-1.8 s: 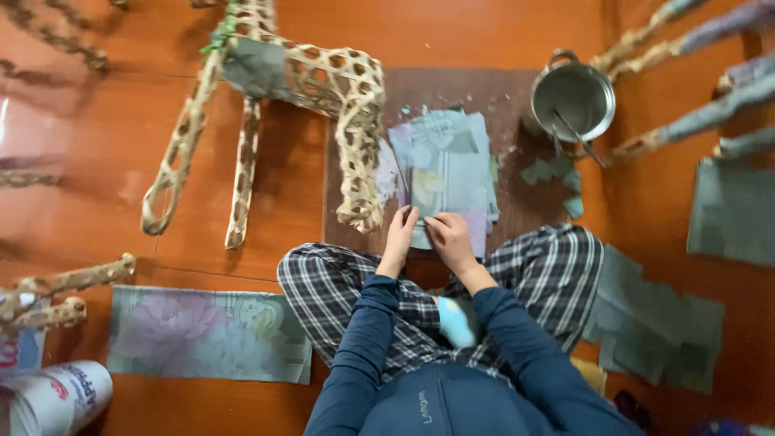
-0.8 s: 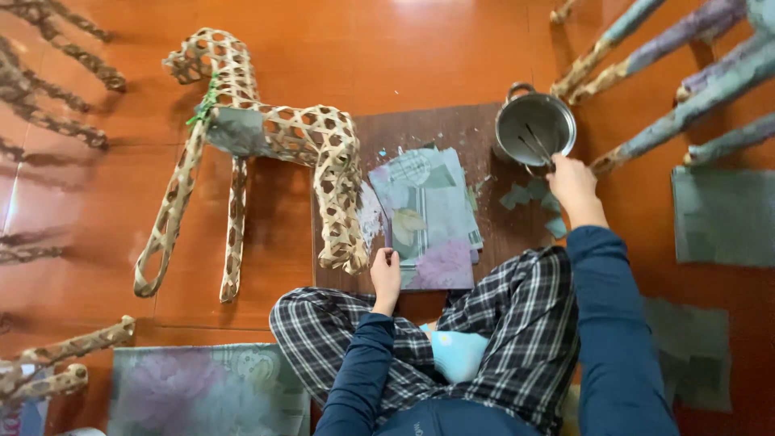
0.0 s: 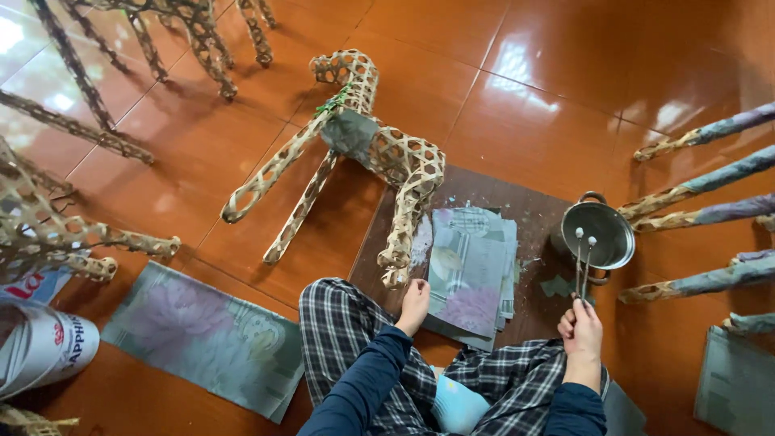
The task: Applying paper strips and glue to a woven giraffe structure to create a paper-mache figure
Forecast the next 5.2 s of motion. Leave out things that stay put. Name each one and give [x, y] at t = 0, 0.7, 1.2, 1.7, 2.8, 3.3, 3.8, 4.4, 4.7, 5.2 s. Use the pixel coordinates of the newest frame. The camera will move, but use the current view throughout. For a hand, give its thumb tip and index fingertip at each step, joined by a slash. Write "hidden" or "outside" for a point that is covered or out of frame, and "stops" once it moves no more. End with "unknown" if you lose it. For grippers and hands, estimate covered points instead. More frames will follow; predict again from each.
floral paper sheet with yellow and purple flowers: [466, 281] [464, 285] [462, 284] [462, 283] [460, 281] [461, 281] [456, 273] stops
right hand: [579, 298]/[574, 293] [577, 296]/[574, 291] [576, 297]/[576, 294] [573, 296]/[576, 291] [572, 293]/[573, 289] [572, 293]/[574, 288] [581, 290]/[580, 280] [588, 270]/[591, 263] [577, 287]/[579, 277] [579, 301]/[576, 299]

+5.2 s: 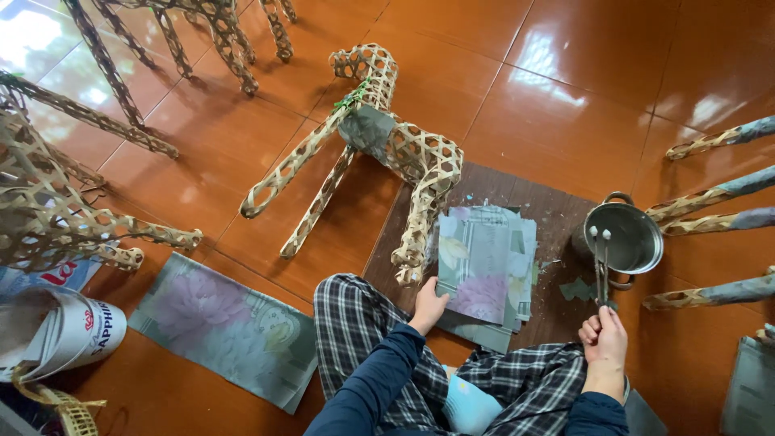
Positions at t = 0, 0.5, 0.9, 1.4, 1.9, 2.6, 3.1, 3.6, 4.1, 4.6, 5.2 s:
metal glue tongs: [602, 269] [602, 269] [612, 271] [608, 271] [610, 270] [609, 269] [607, 268] [602, 264] [587, 255] [589, 255] [599, 260]
right hand: [605, 304]/[602, 302] [603, 301]/[590, 298] [608, 302]/[596, 297] [604, 303]/[594, 295] [604, 301]/[594, 293] [607, 299]/[598, 292] [603, 298]/[595, 291] [594, 293]/[588, 283] [583, 289]/[575, 277] [593, 289]/[578, 278] [595, 292]/[583, 281]

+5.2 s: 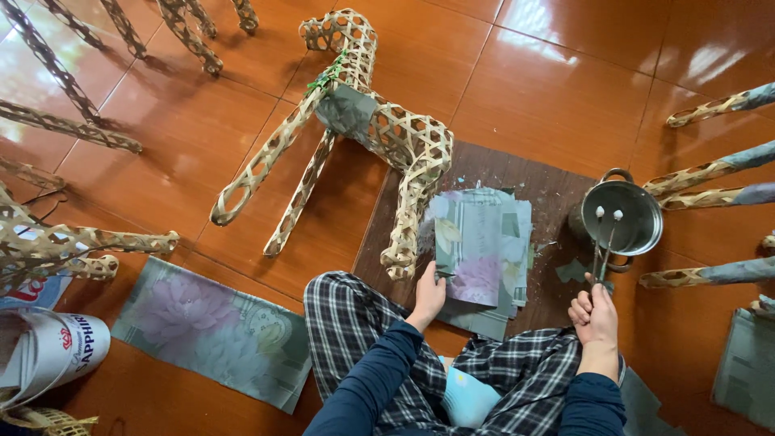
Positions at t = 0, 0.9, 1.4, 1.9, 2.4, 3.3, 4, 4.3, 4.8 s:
metal glue tongs: [604, 248] [478, 251] [475, 285] [509, 249] [501, 301] [469, 235] [497, 294] [518, 223] [625, 250]
floral paper sheet with yellow and purple flowers: [467, 252] [475, 233] [480, 232] [470, 232] [475, 234] [470, 231] [471, 238] [470, 236] [476, 242]
left hand: [445, 279]/[441, 258] [452, 264]/[440, 254] [445, 249]/[446, 253] [440, 255]/[438, 255] [442, 256]/[438, 255] [439, 257]/[436, 257] [436, 261]/[439, 261] [440, 260]/[441, 260] [456, 260]/[454, 259]
right hand: [600, 281]/[588, 271] [505, 296]/[492, 271] [483, 326]/[485, 315] [512, 279]/[508, 275] [515, 363]/[513, 329] [482, 276]/[477, 248] [504, 346]/[502, 319] [522, 255]/[520, 238] [631, 267]/[608, 250]

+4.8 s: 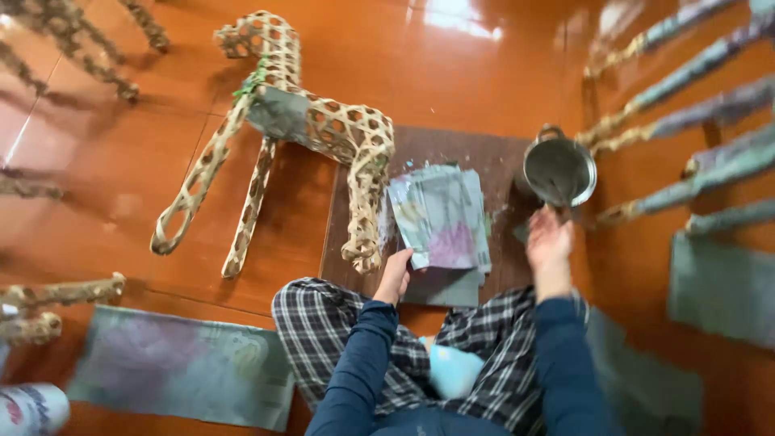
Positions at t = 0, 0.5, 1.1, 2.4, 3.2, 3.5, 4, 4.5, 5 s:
woven bamboo giraffe frame with a grey paper patch: [312, 124] [312, 124] [321, 133] [342, 159] [342, 159] [342, 159] [331, 172] [325, 176] [334, 179]
metal glue tongs: [562, 203] [578, 212] stops
floral paper sheet with yellow and purple flowers: [434, 223] [442, 236] [478, 284] [427, 233] [415, 216] [414, 219] [403, 218] [409, 222] [414, 226]
left hand: [417, 244]/[416, 243] [410, 245]/[421, 254] [358, 215]/[381, 215] [385, 227]/[382, 231] [387, 215]/[384, 218] [385, 216]/[383, 221] [397, 219]/[389, 201] [420, 223]/[382, 201] [424, 225]/[391, 202]
right hand: [571, 218]/[549, 207] [475, 223]/[473, 219] [507, 302]/[493, 291] [422, 162]/[435, 164] [399, 197]/[419, 165] [402, 202]/[431, 169] [391, 214]/[430, 179] [414, 227]/[408, 264] [448, 258]/[440, 257]

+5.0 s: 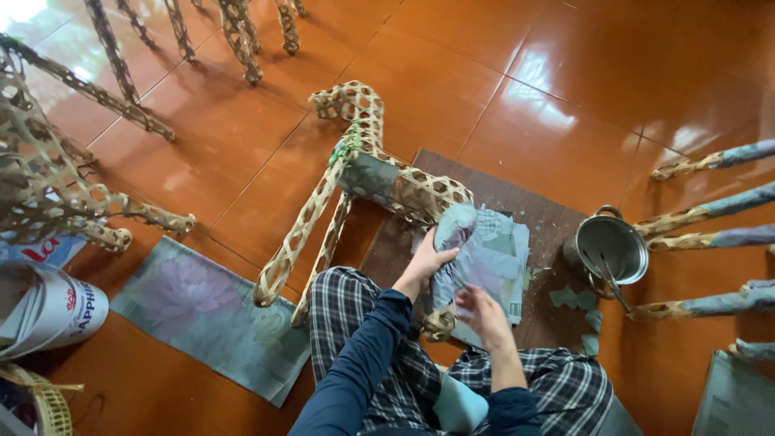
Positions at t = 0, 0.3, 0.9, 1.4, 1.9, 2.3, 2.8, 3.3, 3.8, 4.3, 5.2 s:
woven bamboo giraffe frame with a grey paper patch: [397, 188] [405, 189] [401, 185] [400, 185] [399, 186] [397, 189] [397, 179] [369, 140] stops
floral paper sheet with yellow and purple flowers: [449, 254] [453, 258] [453, 256] [453, 255] [449, 257] [445, 264] [444, 239] [408, 196] stops
floral paper sheet with a large purple flower: [487, 279] [487, 279] [487, 279] [487, 279] [487, 279] [487, 279] [487, 279] [487, 279] [487, 279] [463, 291] [463, 289]
left hand: [464, 250]/[440, 223] [471, 257]/[444, 227] [461, 250]/[447, 231] [458, 249]/[446, 231] [462, 241]/[442, 234] [428, 232]/[440, 236] [445, 238]/[433, 216] [407, 190]/[394, 166] [435, 289]/[436, 284] [431, 289]/[427, 281] [432, 287]/[420, 266]
right hand: [476, 289]/[468, 286] [464, 270]/[470, 277] [462, 294]/[445, 300] [467, 283]/[460, 277] [459, 234]/[479, 223] [436, 210]/[451, 188] [455, 295]/[478, 273] [449, 298]/[471, 277] [450, 300]/[470, 282] [450, 301]/[467, 280] [473, 292]/[471, 279]

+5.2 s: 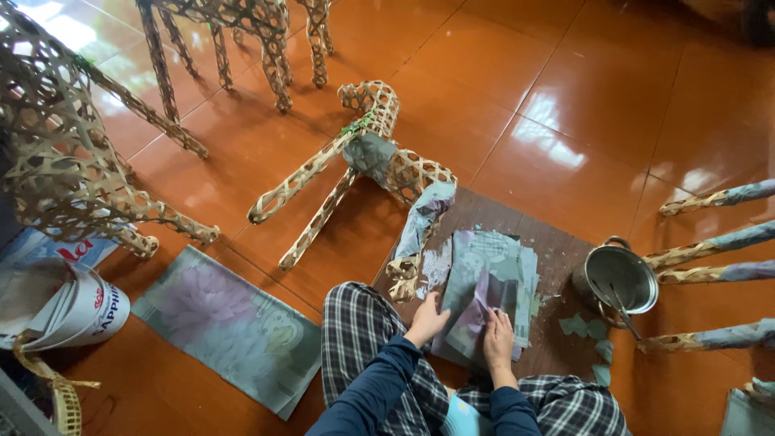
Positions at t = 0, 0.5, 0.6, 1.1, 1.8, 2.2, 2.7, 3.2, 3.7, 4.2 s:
floral paper sheet with a large purple flower: [482, 309] [499, 295] [502, 293] [497, 305] [505, 314] [508, 327] [511, 320] [522, 324] [530, 335] [527, 338]
left hand: [450, 310]/[437, 289] [465, 315]/[467, 315] [466, 307]/[468, 315] [460, 327]/[459, 326] [460, 323]/[460, 329] [454, 330]/[453, 334] [451, 334]/[452, 334] [456, 334]/[457, 336] [457, 331]/[460, 331] [456, 333]/[455, 335]
right hand: [490, 318]/[488, 305] [477, 320]/[491, 305] [474, 322]/[493, 306] [481, 323]/[506, 307] [473, 328]/[501, 297] [591, 321]/[612, 325] [614, 332]/[620, 334] [608, 332]/[613, 325] [609, 349]/[595, 345] [624, 356]/[606, 348]

